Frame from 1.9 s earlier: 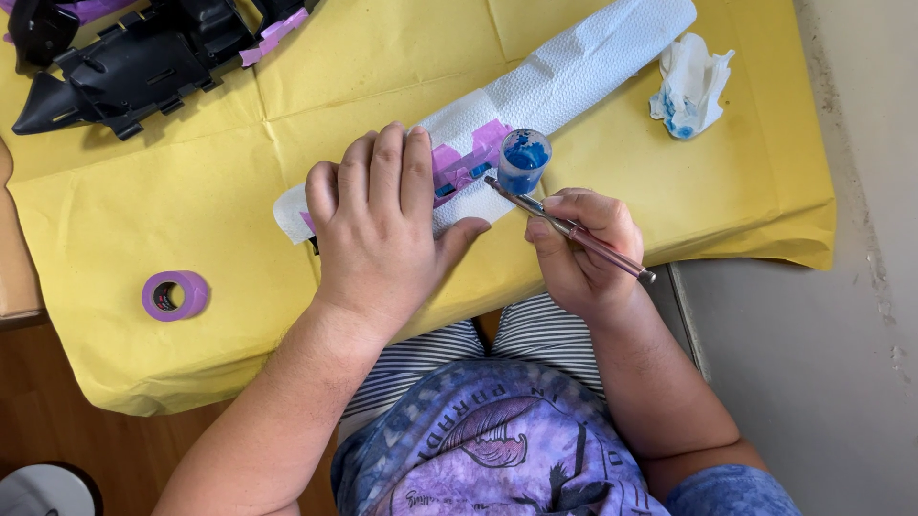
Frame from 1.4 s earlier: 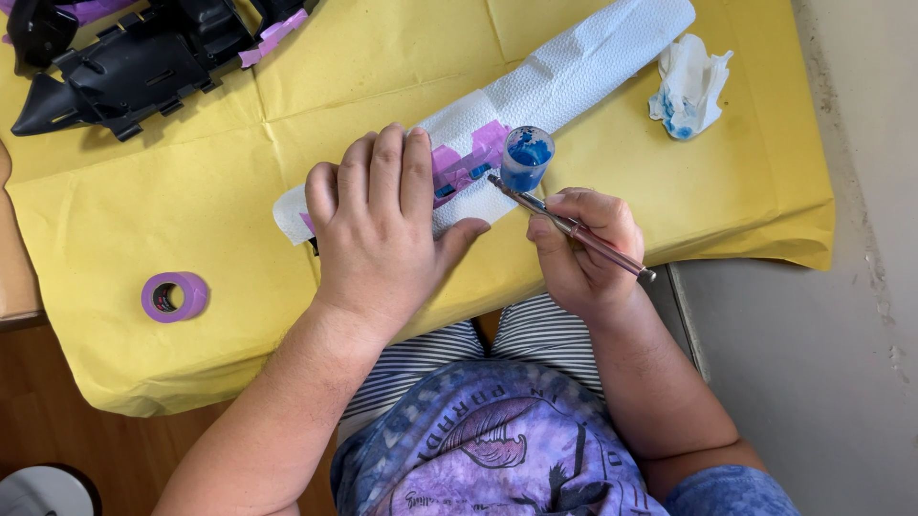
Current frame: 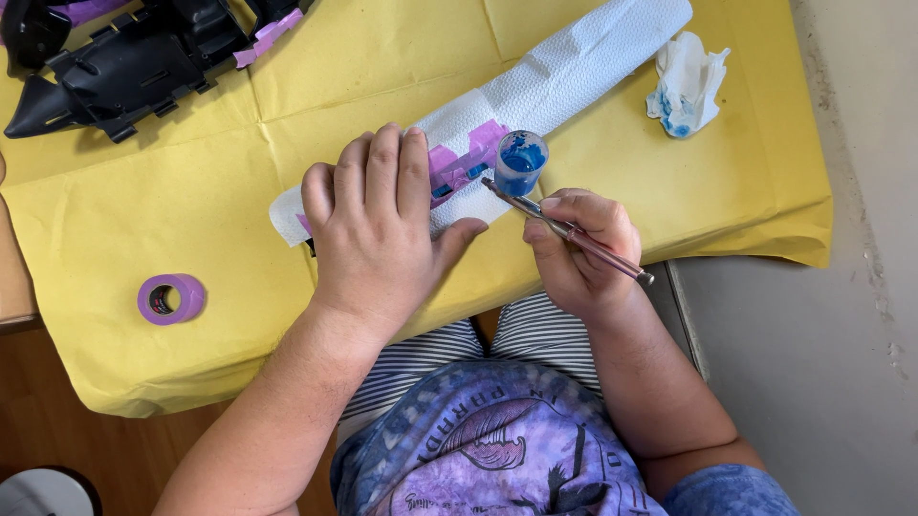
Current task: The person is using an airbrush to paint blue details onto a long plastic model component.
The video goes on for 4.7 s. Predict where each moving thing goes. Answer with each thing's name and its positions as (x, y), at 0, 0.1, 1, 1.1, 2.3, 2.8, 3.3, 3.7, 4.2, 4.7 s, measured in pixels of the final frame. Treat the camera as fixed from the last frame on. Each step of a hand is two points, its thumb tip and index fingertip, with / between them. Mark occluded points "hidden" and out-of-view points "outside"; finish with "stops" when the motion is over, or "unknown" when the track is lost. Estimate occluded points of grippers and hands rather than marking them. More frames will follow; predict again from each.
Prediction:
airbrush with blue paint cup: (552, 224) (552, 224) (581, 206) (591, 202) (582, 214) (556, 222) stops
left hand: (499, 213)/(412, 134) (500, 213)/(412, 134) (482, 208)/(411, 128) (469, 196)/(411, 121) (469, 206)/(423, 135) (461, 203)/(423, 138) stops
right hand: (534, 226)/(556, 207) (535, 227)/(556, 206) (571, 210)/(590, 186) (578, 205)/(592, 177) (565, 204)/(573, 180) (539, 209)/(546, 195) (538, 209)/(551, 197) stops

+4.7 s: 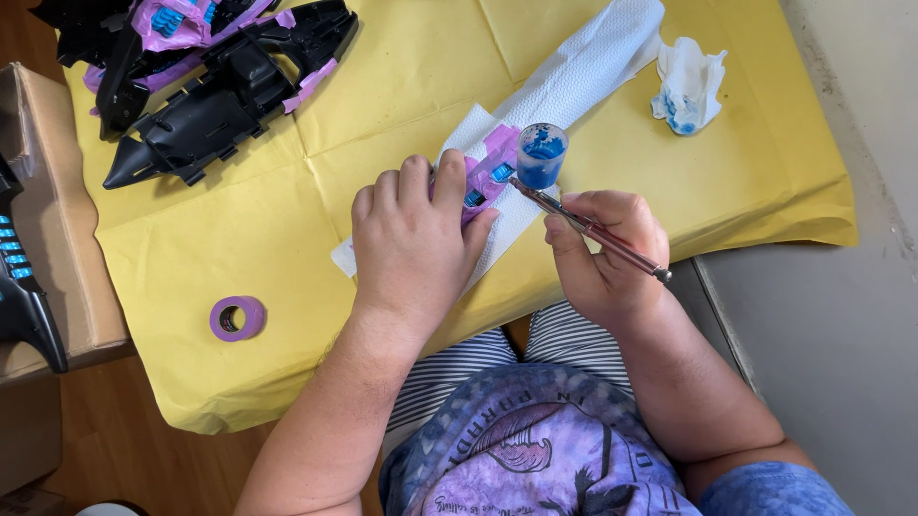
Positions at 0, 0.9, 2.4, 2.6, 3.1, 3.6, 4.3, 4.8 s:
airbrush with blue paint cup: (572, 218) (765, 108) (574, 196) (568, 195) (565, 185) (611, 185) (649, 207) (610, 197)
long model part masked with purple tape and paper towel: (502, 151) (495, 153) (478, 137) (478, 134) (478, 133) (492, 141) (488, 150) (509, 156)
left hand: (485, 216)/(450, 162) (478, 205)/(437, 153) (469, 191)/(417, 148) (471, 195)/(418, 150) (474, 194)/(425, 156) (463, 240)/(415, 188) (490, 265)/(451, 243) (527, 278)/(471, 204)
right hand: (552, 209)/(568, 199) (753, 101)/(765, 86) (561, 187)/(564, 161) (552, 183)/(554, 161) (546, 184)/(553, 155) (593, 182)/(605, 156) (635, 194)/(639, 174) (591, 191)/(597, 165)

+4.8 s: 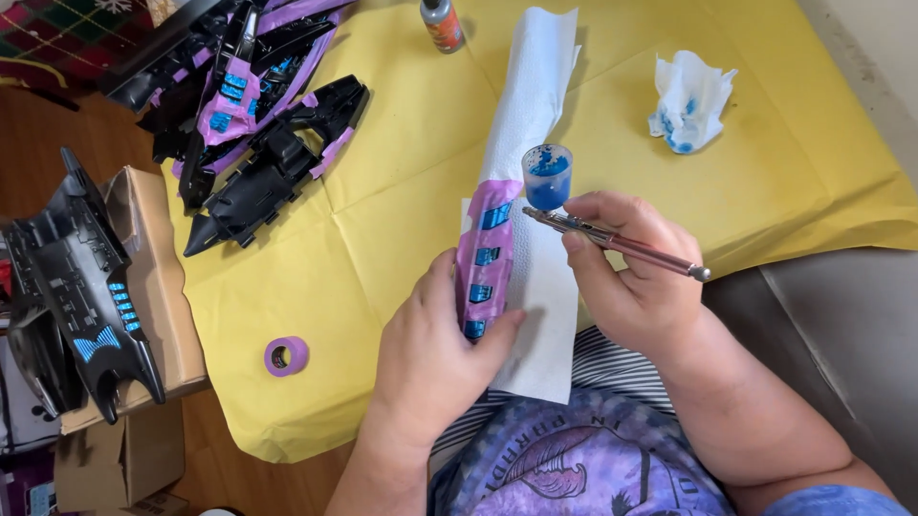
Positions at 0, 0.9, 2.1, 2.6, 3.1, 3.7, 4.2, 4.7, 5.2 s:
airbrush with blue paint cup: (594, 236) (591, 246) (640, 232) (689, 277) (726, 257) (743, 233) (586, 281) (578, 300) (581, 300)
long model part masked with purple tape and paper towel: (496, 205) (502, 207) (480, 192) (479, 211) (477, 229) (457, 199) (438, 212) (445, 229) (444, 231)
left hand: (522, 318)/(466, 251) (529, 320)/(453, 252) (394, 352)/(401, 334) unknown
right hand: (574, 232)/(577, 207) (570, 242)/(574, 218) (617, 231)/(629, 203) (647, 273)/(662, 233) (681, 248)/(679, 214) (691, 244)/(710, 197) (538, 277)/(537, 235) (536, 294)/(533, 261) (540, 293)/(543, 266)

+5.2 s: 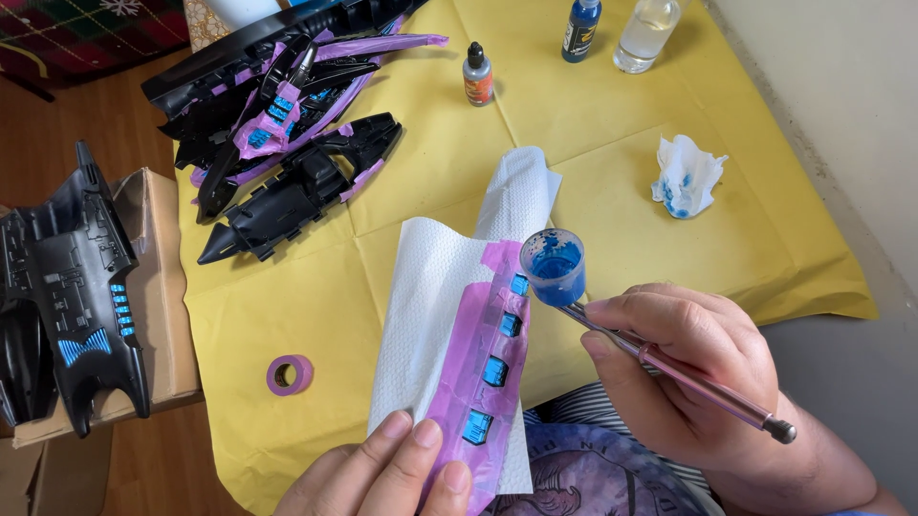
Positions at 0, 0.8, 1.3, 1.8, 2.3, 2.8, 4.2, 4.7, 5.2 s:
airbrush with blue paint cup: (634, 347) (636, 347) (636, 348) (630, 343) (632, 339) (635, 340) (657, 330) (711, 305) (695, 306)
long model part masked with purple tape and paper towel: (506, 275) (507, 276) (505, 276) (503, 276) (503, 273) (504, 272) (495, 273) (437, 273) (461, 271)
left hand: (456, 477)/(453, 457) (454, 476)/(453, 459) (453, 476)/(452, 457) (454, 474)/(453, 457) (443, 464)/(446, 453) (437, 462)/(442, 454) (409, 464)/(415, 449) (396, 429)/(369, 397) (434, 413)/(415, 382)
right hand: (594, 338)/(602, 315) (594, 333)/(606, 314) (594, 334)/(608, 315) (589, 332)/(603, 313) (598, 331)/(614, 314) (599, 334)/(617, 315) (622, 331)/(639, 297) (692, 302)/(704, 281) (680, 306)/(690, 286)

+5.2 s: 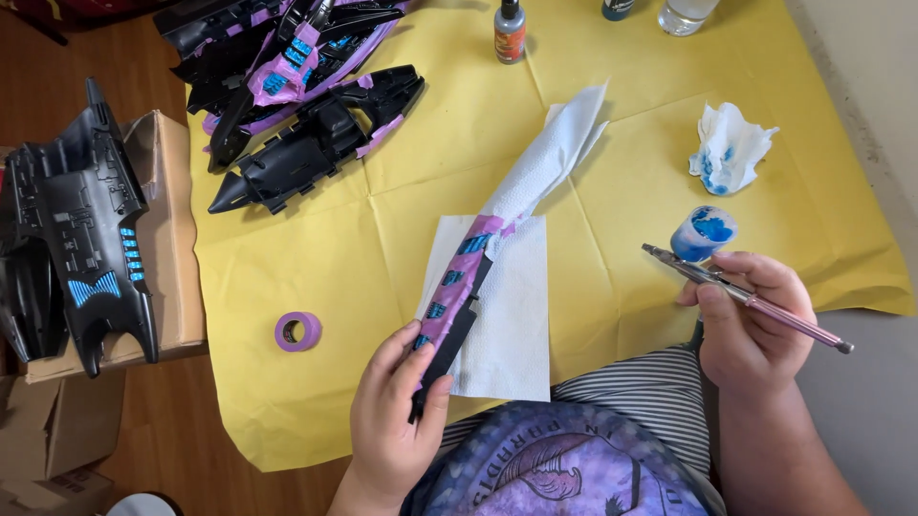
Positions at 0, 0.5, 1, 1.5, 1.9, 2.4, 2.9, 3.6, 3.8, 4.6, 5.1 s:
airbrush with blue paint cup: (726, 287) (654, 291) (635, 277) (636, 274) (638, 272) (631, 280) (640, 270) (635, 277) (634, 279) (682, 310) (676, 305)
long model part masked with purple tape and paper towel: (482, 235) (540, 226) (539, 226) (538, 226) (539, 227) (539, 227) (540, 227) (541, 228) (543, 229) (566, 247) (568, 248)
left hand: (445, 377)/(428, 345) (492, 363)/(497, 333) (487, 360)/(497, 335) (485, 359)/(496, 336) (486, 360)/(497, 336) (486, 358)/(497, 336) (485, 361)/(496, 336) (488, 357)/(499, 337) (489, 359)/(502, 339) (519, 362)/(531, 353) (511, 357)/(529, 351)
right hand: (710, 286)/(723, 265) (630, 286)/(638, 264) (611, 275)/(622, 258) (612, 274)/(631, 261) (614, 272)/(631, 261) (611, 280)/(628, 267) (619, 271)/(638, 261) (613, 279)/(632, 264) (616, 280)/(633, 268) (659, 307)/(668, 283) (652, 306)/(660, 280)

